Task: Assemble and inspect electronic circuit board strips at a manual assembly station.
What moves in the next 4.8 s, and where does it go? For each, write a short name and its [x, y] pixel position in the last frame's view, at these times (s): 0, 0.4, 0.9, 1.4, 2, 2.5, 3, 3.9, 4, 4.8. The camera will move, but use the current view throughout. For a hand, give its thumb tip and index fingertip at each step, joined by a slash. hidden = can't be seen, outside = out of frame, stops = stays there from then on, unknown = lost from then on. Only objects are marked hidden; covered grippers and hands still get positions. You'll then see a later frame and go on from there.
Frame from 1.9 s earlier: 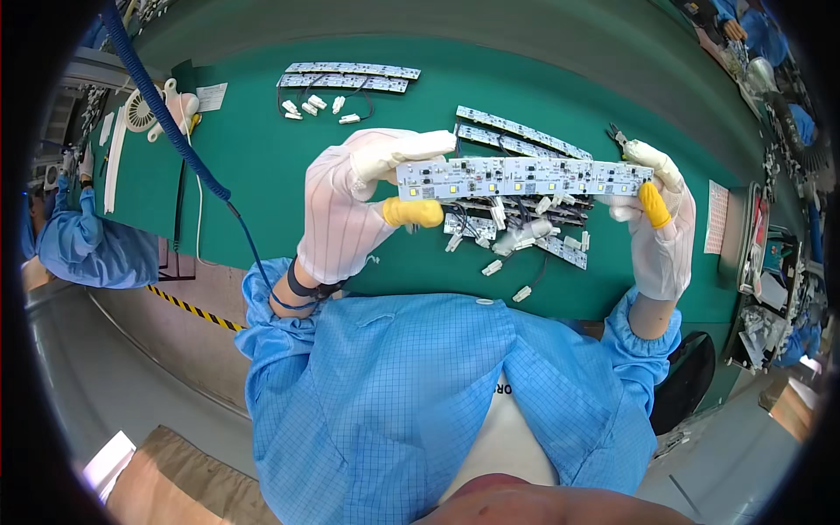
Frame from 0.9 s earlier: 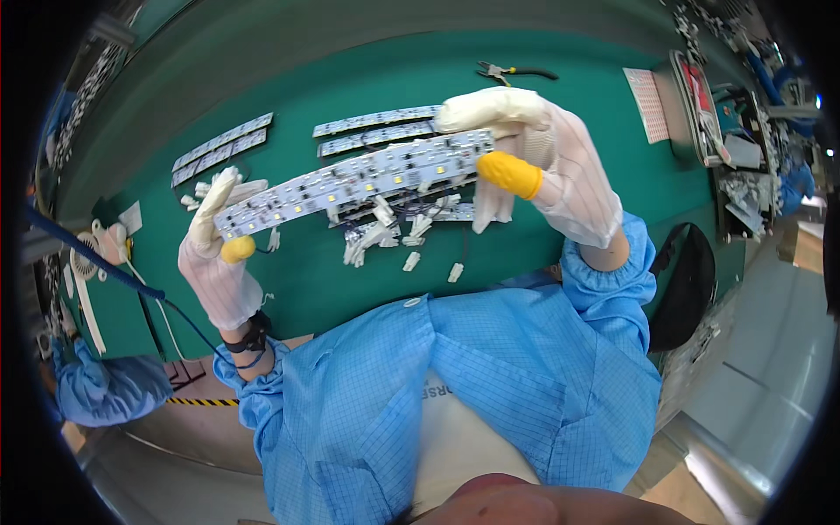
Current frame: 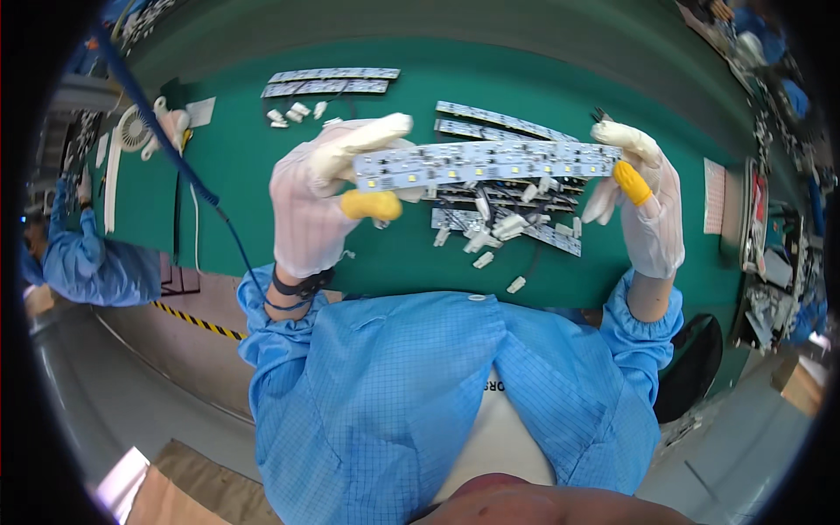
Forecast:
white LED circuit strip with wires: [488, 161] [487, 149] [486, 157] [473, 159] [482, 152] [477, 150] [482, 152] [352, 62] stops
white LED circuit strip with wires: [509, 121] [509, 121] [509, 121] [509, 121] [509, 121] [509, 121] [509, 121] [509, 121] [512, 122] [506, 171]
left hand: [404, 191]/[384, 122] [398, 156]/[377, 90] [395, 170]/[389, 116] [371, 127]/[364, 88] [384, 184]/[402, 121] [337, 127]/[352, 112] [329, 136]/[360, 127] [342, 79]/[334, 49] [375, 118]/[372, 80] [434, 211]/[413, 147]
right hand: [643, 182]/[597, 127] [633, 194]/[606, 136] [630, 163]/[593, 126] [638, 224]/[570, 149] [617, 146]/[577, 123] [607, 182]/[572, 170] [632, 174]/[577, 173] [570, 146]/[565, 120] [569, 144]/[563, 118] [618, 170]/[599, 148]

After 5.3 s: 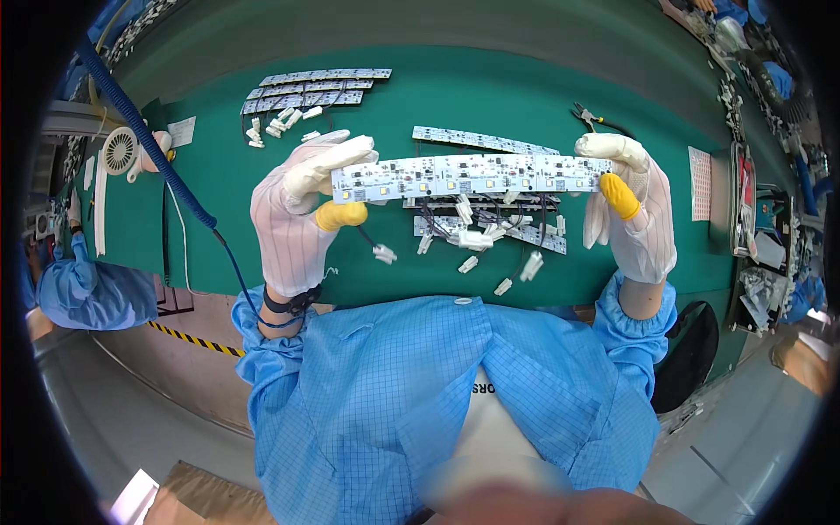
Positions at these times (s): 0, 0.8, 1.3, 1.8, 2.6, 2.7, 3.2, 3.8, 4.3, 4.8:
white LED circuit strip with wires: [472, 175] [486, 174] [487, 168] [465, 176] [459, 161] [466, 159] [459, 155] [460, 161] [390, 79] [344, 79]
left hand: [374, 197]/[356, 150] [350, 177]/[338, 133] [342, 168]/[332, 129] [386, 214]/[358, 139] [361, 171]/[343, 124] [350, 159]/[331, 120] [346, 178]/[358, 135] [312, 138]/[349, 133] [294, 63]/[312, 46] [314, 94]/[330, 81]
right hand: [609, 178]/[585, 140] [599, 190]/[578, 150] [623, 198]/[577, 149] [611, 162]/[578, 129] [611, 183]/[569, 138] [614, 202]/[560, 143] [599, 161]/[558, 128] [594, 170]/[557, 162] [600, 193]/[579, 139] [592, 146]/[581, 118]

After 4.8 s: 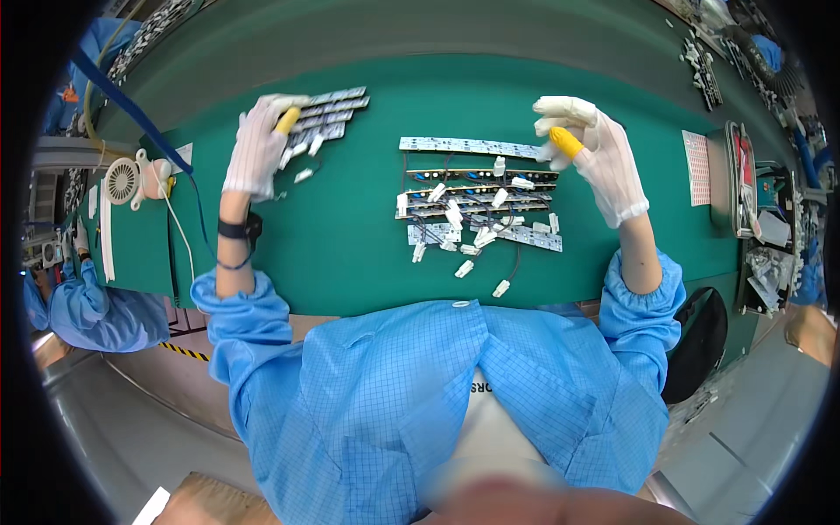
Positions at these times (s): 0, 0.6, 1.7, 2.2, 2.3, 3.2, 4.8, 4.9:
white LED circuit strip with wires: [315, 100] [296, 125] stops
white LED circuit strip with wires: [475, 147] [461, 165] [453, 174] [448, 173] [448, 173] [444, 173] [435, 260] [394, 247]
short LED circuit board segment: hidden hidden hidden hidden hidden hidden [573, 127] [557, 103]
left hand: [290, 116]/[303, 103] [348, 160]/[365, 141] [345, 199]/[341, 155] [322, 189]/[329, 157] [325, 193]/[335, 163] [331, 188]/[313, 147] [367, 287]/[369, 240] [341, 265]/[332, 219]
right hand: [554, 133]/[542, 106] [580, 174]/[569, 130] [598, 165]/[567, 125] [588, 169]/[557, 139] [598, 169]/[558, 138] [581, 181]/[550, 138] [575, 136]/[573, 114] [581, 120]/[576, 101]

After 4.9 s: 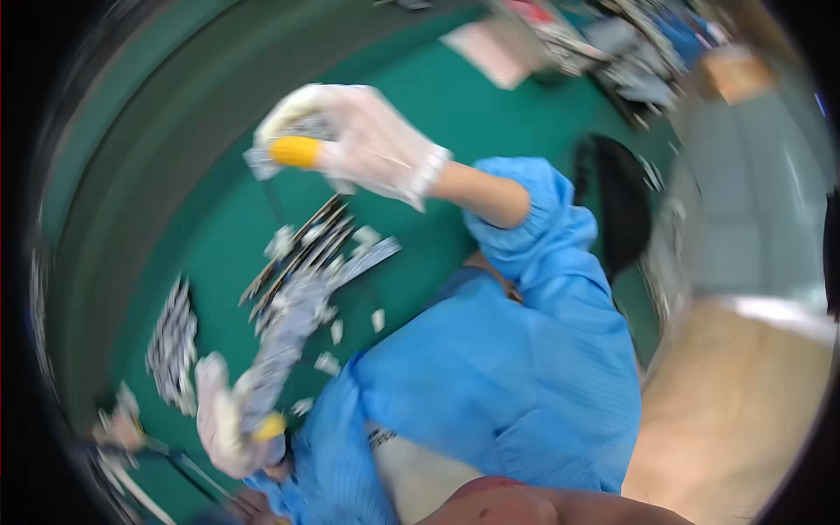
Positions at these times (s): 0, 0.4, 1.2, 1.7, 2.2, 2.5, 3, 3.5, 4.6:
white LED circuit strip with wires: [280, 352] [219, 293] [235, 325] [263, 309] [262, 298] [257, 297] [255, 305] [247, 298] [155, 289]
left hand: [252, 398]/[221, 373] [166, 286]/[168, 259] [191, 379]/[176, 345] [248, 367]/[225, 329] [248, 342]/[212, 308] [236, 330]/[212, 304] [241, 348]/[201, 318] [228, 354]/[206, 318] [141, 317]/[138, 302]
right hand: [310, 142]/[299, 126] [692, 96]/[689, 88] [335, 146]/[280, 83] [287, 277]/[264, 253] [302, 258]/[275, 226] [286, 275]/[264, 236] [295, 256]/[273, 223] [284, 223]/[268, 222] [357, 60]/[347, 21]

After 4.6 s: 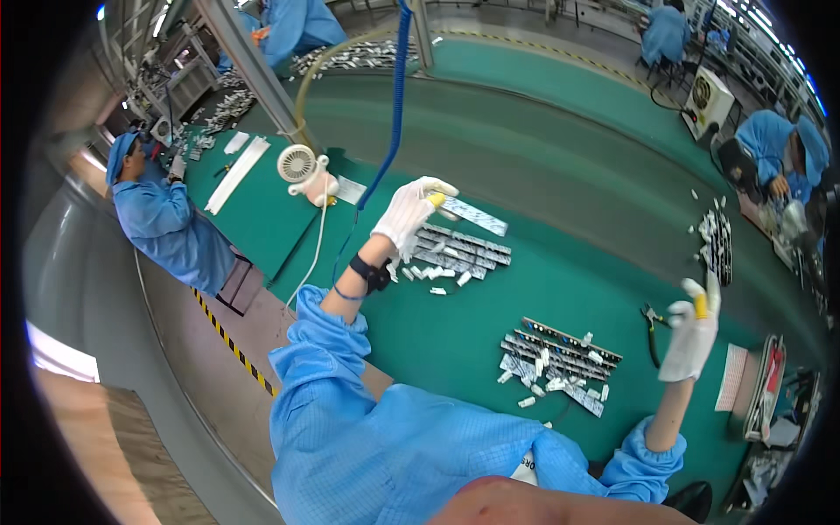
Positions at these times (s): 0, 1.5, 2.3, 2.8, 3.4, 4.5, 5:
left hand: [442, 204]/[450, 197] [488, 139]/[477, 108] [428, 190]/[428, 162] [418, 186]/[423, 156] [429, 178]/[429, 156] [437, 184]/[438, 161] [443, 190]/[447, 164]
right hand: [688, 301]/[702, 273] [621, 324]/[622, 298] [635, 323]/[635, 308] [641, 326]/[638, 310] [642, 337]/[640, 319] [653, 338]/[650, 322] [660, 340]/[656, 324]

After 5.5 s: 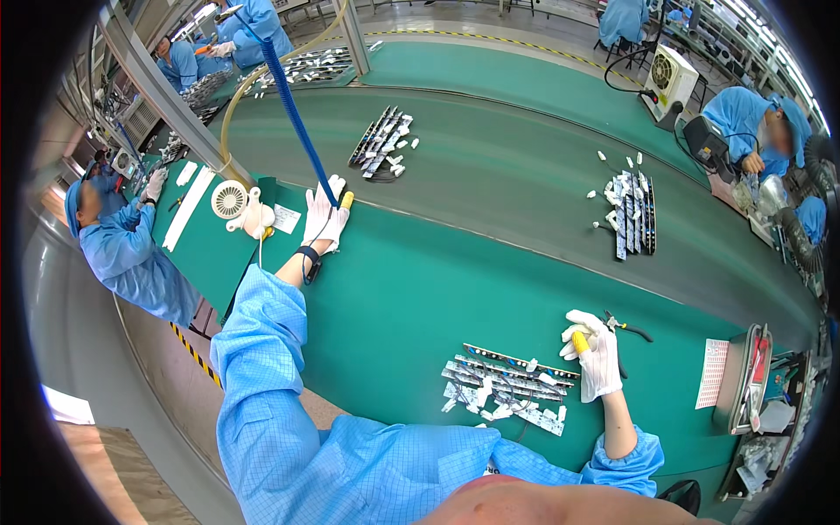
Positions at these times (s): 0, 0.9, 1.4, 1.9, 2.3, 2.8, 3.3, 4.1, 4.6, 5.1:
left hand: [345, 204]/[342, 181] [358, 203]/[338, 165] [359, 207]/[346, 169] [368, 206]/[350, 169] [372, 202]/[355, 170] [373, 209]/[362, 172] [379, 207]/[366, 173] [386, 216]/[375, 174] [393, 212]/[381, 178] [383, 209]/[383, 173]
right hand: [575, 333]/[571, 316] [594, 333]/[590, 317] [601, 334]/[598, 318] [608, 335]/[604, 319] unknown

